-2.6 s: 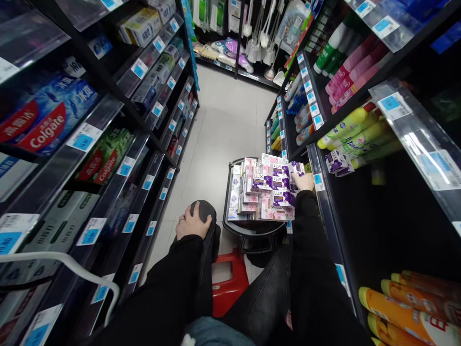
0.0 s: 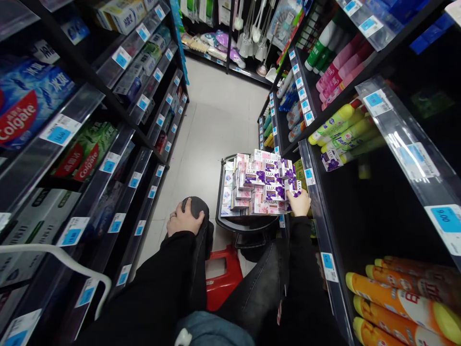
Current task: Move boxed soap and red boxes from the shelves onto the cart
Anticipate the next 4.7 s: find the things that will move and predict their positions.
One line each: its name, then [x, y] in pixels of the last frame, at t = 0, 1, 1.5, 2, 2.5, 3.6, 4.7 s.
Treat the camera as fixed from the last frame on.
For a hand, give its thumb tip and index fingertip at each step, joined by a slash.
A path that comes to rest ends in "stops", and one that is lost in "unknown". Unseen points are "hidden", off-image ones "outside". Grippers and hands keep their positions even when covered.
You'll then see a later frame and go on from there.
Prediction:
purple and white Lux soap box: [295, 187] [285, 178] [290, 182] [290, 182] [290, 182] [290, 182] hidden
purple and white Lux soap box: [331, 160] [331, 160] [331, 161] [333, 157] [331, 174] [276, 178] [277, 173]
right hand: [288, 191]/[299, 190] [281, 167]/[287, 160] [310, 156]/[317, 154] [335, 164]/[337, 157] [343, 182]/[327, 171] [270, 178]/[277, 177] [278, 188]/[286, 167]

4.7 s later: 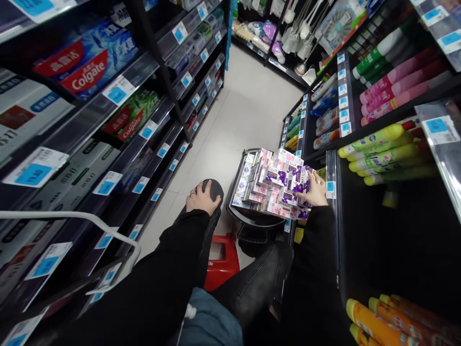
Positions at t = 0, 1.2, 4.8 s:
right hand: [295, 191]/[308, 173] [309, 174]/[314, 168] unknown

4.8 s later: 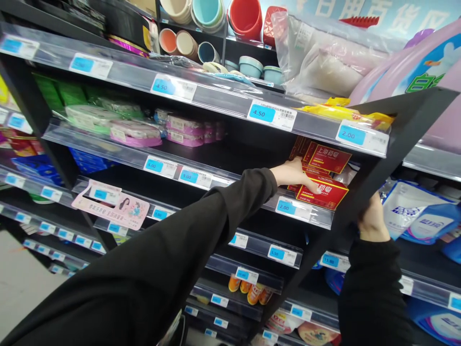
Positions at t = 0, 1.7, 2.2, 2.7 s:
stack of red and yellow boxes: [321, 192] [151, 214] [166, 255] [162, 258]
left hand: [319, 194]/[309, 163] [117, 255]/[153, 182] [161, 269]/[167, 239] [153, 265]/[170, 240]

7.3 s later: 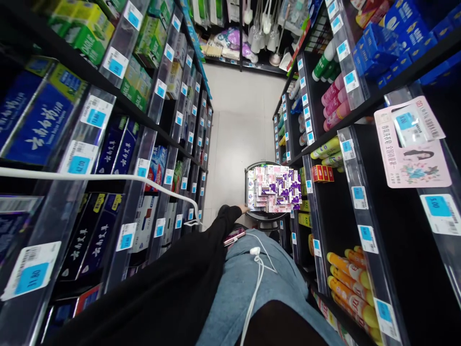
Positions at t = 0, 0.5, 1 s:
stack of red and yellow boxes: hidden [316, 237] [323, 213]

